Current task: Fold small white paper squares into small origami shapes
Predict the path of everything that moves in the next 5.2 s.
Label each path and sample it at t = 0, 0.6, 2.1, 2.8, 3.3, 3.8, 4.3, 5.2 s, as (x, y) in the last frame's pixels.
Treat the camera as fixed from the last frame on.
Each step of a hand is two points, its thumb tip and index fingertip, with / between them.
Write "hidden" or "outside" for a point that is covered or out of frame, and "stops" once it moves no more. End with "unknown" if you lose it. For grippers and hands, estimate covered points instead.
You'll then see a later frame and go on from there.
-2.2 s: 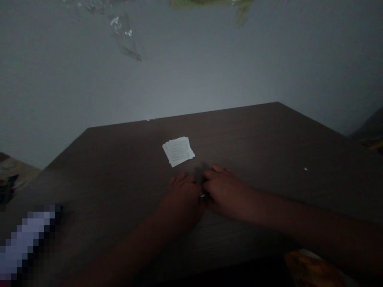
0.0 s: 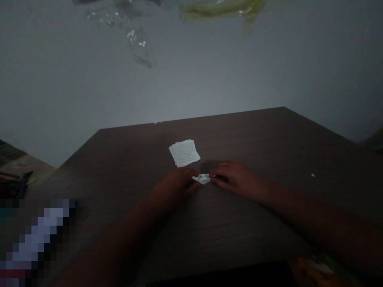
small white origami paper boat: (202, 179) (210, 160) (215, 151) stops
white lined paper square: (184, 152) (184, 152) (184, 152) (185, 150) (206, 171) (204, 186) (212, 191) (205, 186)
left hand: (194, 183)/(200, 180) (193, 180)/(198, 164) (194, 173)/(195, 161) (181, 162)/(184, 162) (199, 177)/(208, 168) (200, 185)/(207, 184) (196, 190)/(202, 193) unknown
right hand: (211, 180)/(208, 183) (216, 165)/(215, 169) (215, 166)/(209, 166) (209, 175)/(206, 177) (207, 177)/(200, 171) (213, 185)/(208, 187) (220, 178)/(211, 180) (217, 184)/(203, 187)

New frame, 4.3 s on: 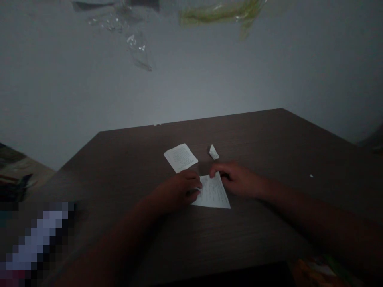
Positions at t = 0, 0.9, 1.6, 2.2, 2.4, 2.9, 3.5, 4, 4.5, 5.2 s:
white lined paper square: (211, 192) (204, 187) stops
right hand: (219, 180)/(210, 182) (216, 185)/(202, 188) (213, 190)/(205, 193) (208, 196)/(200, 199) (207, 197)/(200, 198) (206, 198)/(198, 199) (207, 198)/(199, 201) (208, 198)/(199, 200) (211, 204)/(202, 203) (210, 204)/(202, 202)

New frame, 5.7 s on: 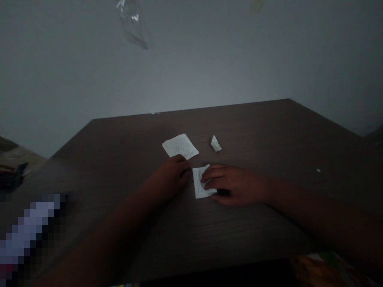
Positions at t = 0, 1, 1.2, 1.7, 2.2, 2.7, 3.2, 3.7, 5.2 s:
left hand: (187, 173)/(193, 175) (188, 175)/(193, 175) (188, 175)/(193, 176) (187, 175)/(193, 177) (189, 175)/(193, 172) (196, 181)/(199, 174) (198, 190)/(199, 177) (197, 189)/(198, 178) (199, 190)/(205, 177)
right hand: (209, 198)/(204, 196) (210, 197)/(204, 197) (210, 196)/(203, 197) (210, 195)/(204, 197) (211, 196)/(203, 197) (211, 196)/(200, 195) (206, 192)/(203, 195) (207, 181)/(208, 184) (211, 172)/(210, 176)

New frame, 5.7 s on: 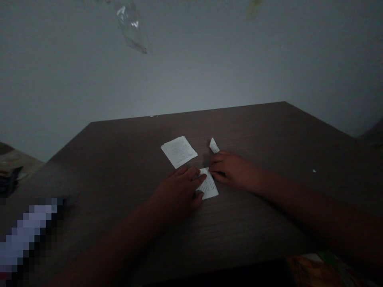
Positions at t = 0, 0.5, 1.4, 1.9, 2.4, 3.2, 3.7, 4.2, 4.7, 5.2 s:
left hand: (199, 193)/(205, 179) (198, 192)/(204, 178) (204, 191)/(204, 182) (200, 187)/(204, 180) (198, 193)/(208, 183) stops
right hand: (210, 174)/(211, 178) (212, 178)/(217, 186) (212, 177)/(212, 181) (208, 166)/(208, 170) (209, 190)/(207, 176) (212, 185)/(212, 170) (213, 188)/(213, 174) (216, 175)/(218, 167) (213, 185)/(214, 174) (216, 178)/(218, 169)

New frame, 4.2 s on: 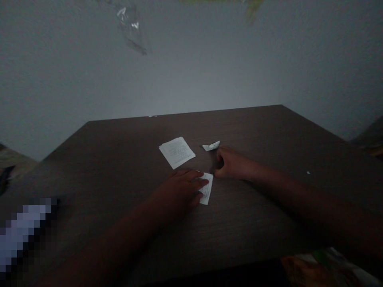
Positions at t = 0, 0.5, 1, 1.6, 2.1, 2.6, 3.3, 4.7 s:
left hand: (198, 194)/(207, 184) (199, 195)/(209, 185) (199, 194)/(208, 183) (199, 194)/(208, 184) (199, 196)/(209, 184) (202, 196)/(209, 184) (202, 199)/(211, 185) (203, 203)/(210, 185)
right hand: (215, 176)/(216, 168) (212, 185)/(213, 175) (214, 179)/(217, 170) (214, 176)/(218, 167) (216, 187)/(217, 174) (212, 183)/(215, 172) (212, 197)/(213, 183) (210, 205)/(211, 189)

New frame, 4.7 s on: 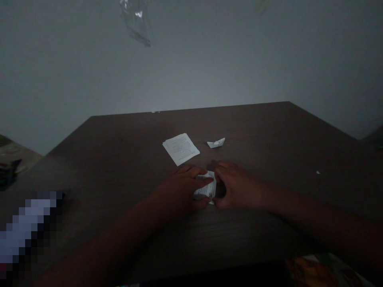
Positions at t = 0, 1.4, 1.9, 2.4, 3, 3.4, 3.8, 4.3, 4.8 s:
right hand: (212, 203)/(213, 186) (217, 189)/(219, 178) (214, 199)/(214, 185) (213, 192)/(215, 179) (215, 174)/(220, 168) (214, 194)/(218, 182) (214, 179)/(219, 171) (215, 172)/(219, 166) (216, 198)/(217, 185)

